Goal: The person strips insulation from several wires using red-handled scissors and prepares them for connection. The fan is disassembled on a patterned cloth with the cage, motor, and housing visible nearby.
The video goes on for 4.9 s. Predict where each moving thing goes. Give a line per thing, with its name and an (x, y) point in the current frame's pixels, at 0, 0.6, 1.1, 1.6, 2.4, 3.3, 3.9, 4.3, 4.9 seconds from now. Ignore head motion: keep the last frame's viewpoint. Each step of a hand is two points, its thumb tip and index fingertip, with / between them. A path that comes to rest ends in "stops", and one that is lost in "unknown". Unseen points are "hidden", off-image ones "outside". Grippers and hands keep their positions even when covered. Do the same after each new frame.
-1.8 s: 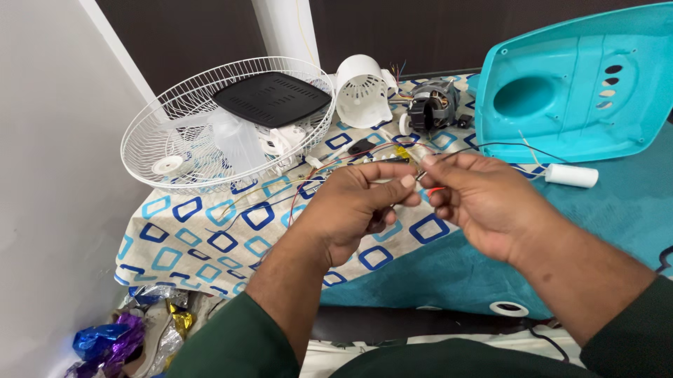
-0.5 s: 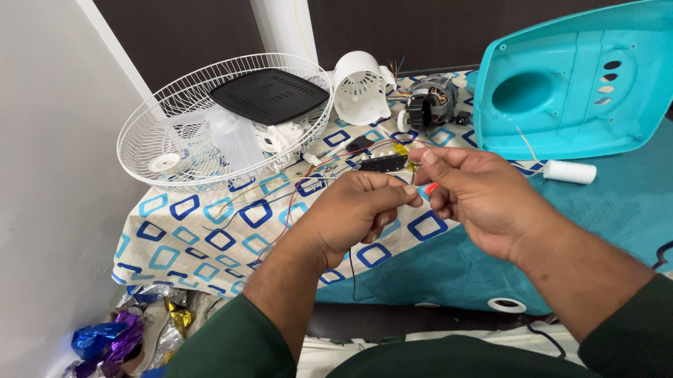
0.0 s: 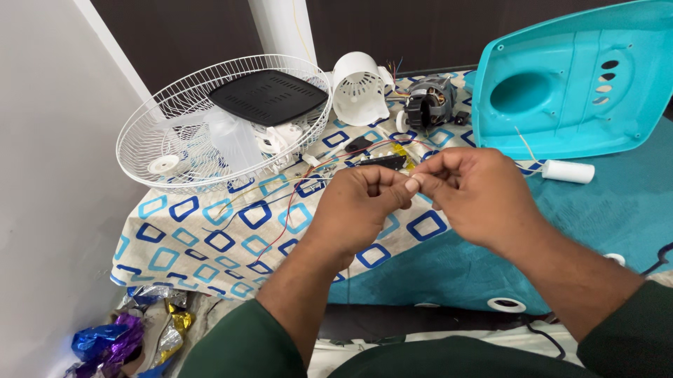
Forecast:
red-handled scissors: (431, 189) (431, 189) (431, 189) (441, 179) (422, 169) (416, 197) (412, 192) stops
thin black wire: (363, 210) (370, 203) (363, 213) (359, 221) (382, 248) (354, 233) (356, 230) stops
left hand: (416, 182)/(415, 190) (413, 178)/(418, 184) (410, 175)/(411, 182) (403, 175)/(404, 180) (412, 176)/(417, 176) (381, 154)/(386, 154) (398, 162)/(400, 160) (400, 160)/(409, 173) (400, 164)/(403, 167)
right hand: (417, 183)/(423, 187) (422, 167)/(417, 178) (447, 153)/(431, 164) (441, 197)/(456, 169) (444, 172)/(435, 171) (412, 215)/(400, 210) (408, 212)/(397, 205) (407, 217)/(396, 214) (408, 209)/(401, 210)

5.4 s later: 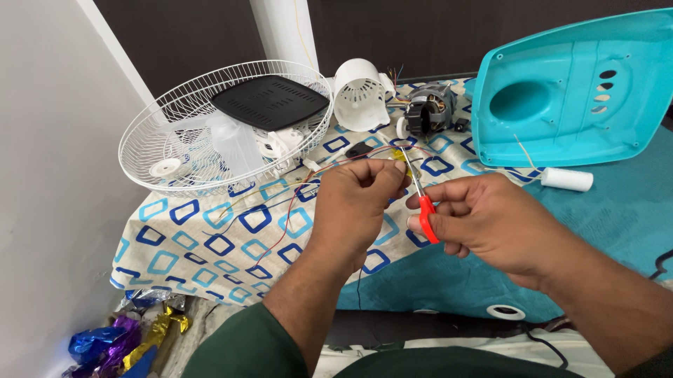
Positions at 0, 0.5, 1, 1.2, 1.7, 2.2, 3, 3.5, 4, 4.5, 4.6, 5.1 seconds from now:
thin black wire: (363, 239) (365, 240) (358, 238) (356, 238) (362, 242) (364, 242) (385, 224) (388, 223) (384, 227) (378, 234) (378, 234) (390, 220)
right hand: (416, 217)/(411, 210) (421, 213)/(411, 205) (416, 217)/(412, 209) (417, 218)/(411, 210) (423, 223)/(420, 213) (420, 224)/(422, 215) (430, 224)/(423, 205) stops

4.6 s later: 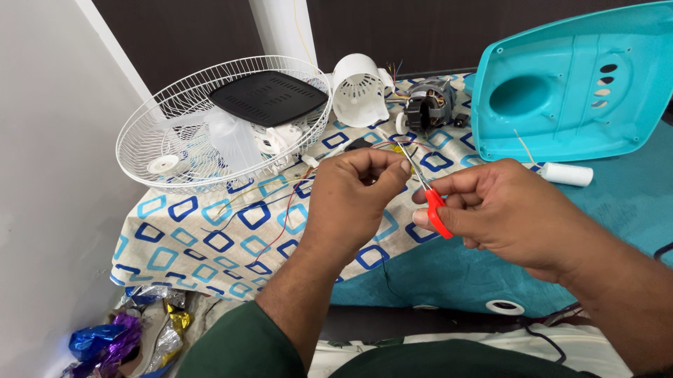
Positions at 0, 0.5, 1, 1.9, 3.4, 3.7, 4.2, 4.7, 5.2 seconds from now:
thin black wire: (379, 231) (390, 217) (358, 236) (351, 236) (424, 225) (425, 234) (362, 215) (357, 233) (355, 233)
left hand: (406, 166)/(407, 173) (400, 157)/(411, 169) (402, 163)/(406, 173) (401, 162)/(407, 171) (410, 159)/(423, 160) (423, 168)/(429, 169) (379, 148)/(392, 157) (405, 163)/(403, 171) (408, 163)/(407, 167)
right hand: (431, 220)/(422, 201) (433, 220)/(423, 199) (430, 218)/(425, 203) (435, 216)/(426, 202) (413, 215)/(412, 212) (418, 215)/(415, 218) (415, 210)/(421, 214) (404, 221)/(410, 237) (408, 219)/(410, 221)

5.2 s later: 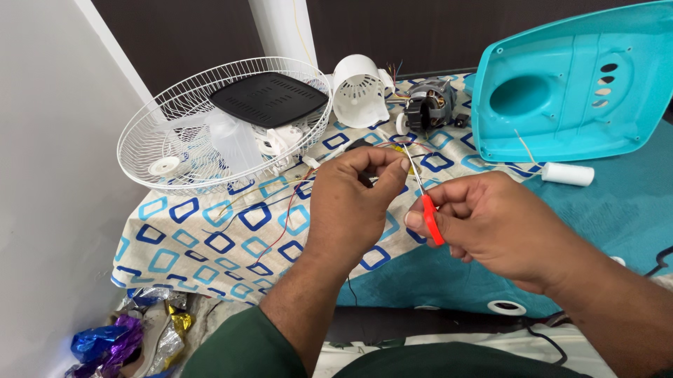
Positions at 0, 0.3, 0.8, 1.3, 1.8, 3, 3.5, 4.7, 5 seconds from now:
thin black wire: (354, 233) (355, 233) (363, 239) (358, 237) (355, 236) (379, 230) (370, 241) (357, 240) (380, 229)
right hand: (408, 218)/(410, 221) (411, 219)/(415, 224) (417, 219)/(418, 220) (410, 224)/(425, 230) (409, 220)/(425, 231) (411, 223)/(429, 228) stops

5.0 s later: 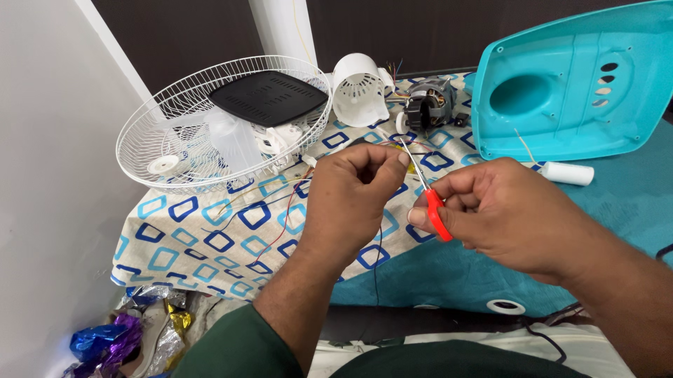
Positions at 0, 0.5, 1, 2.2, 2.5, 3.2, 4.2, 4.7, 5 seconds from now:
red-handled scissors: (429, 190) (429, 190) (440, 175) (469, 173) (491, 184) (479, 186) (425, 177) (421, 173) (419, 175)
thin black wire: (381, 229) (361, 240) (361, 239) (358, 235) (351, 223) (380, 224) (390, 218) stops
left hand: (404, 158)/(406, 168) (407, 157)/(411, 169) (406, 160)/(409, 168) (362, 157)/(369, 162) (305, 142)/(317, 147) (371, 162)/(375, 162) (401, 163)/(406, 159) (401, 156)/(404, 168) (403, 160)/(406, 166)
right hand: (413, 221)/(428, 223) (417, 221)/(419, 216) (424, 194)/(426, 190) (461, 188)/(473, 174) (495, 201)/(506, 193) (491, 194)/(494, 189) (420, 201)/(429, 183) (417, 198)/(430, 190) (415, 199)/(421, 189)

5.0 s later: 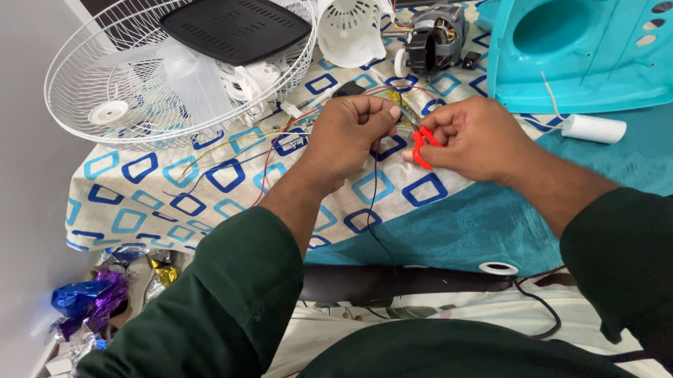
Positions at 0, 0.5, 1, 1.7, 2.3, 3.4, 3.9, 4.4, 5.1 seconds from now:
red-handled scissors: (416, 130) (411, 132) (410, 131) (410, 131) (408, 127) (437, 130) (470, 118) (453, 121) (450, 125)
thin black wire: (375, 187) (372, 187) (372, 188) (372, 189) (368, 187) (348, 197) (346, 194) (347, 205) (344, 207)
left hand: (397, 112)/(401, 119) (393, 113)/(396, 122) (394, 112)/(397, 120) (394, 112)/(396, 121) (390, 107)/(394, 116) (416, 88)/(421, 104) (402, 75)/(414, 97) (419, 82)/(417, 109) (421, 90)/(413, 116)
right hand: (410, 160)/(417, 147) (407, 163)/(424, 134) (405, 161)/(424, 138) (404, 160)/(429, 140) (402, 155)/(426, 147) (470, 114)/(405, 149) (482, 110)/(436, 138) (433, 148)/(435, 140) (457, 137)/(446, 160)

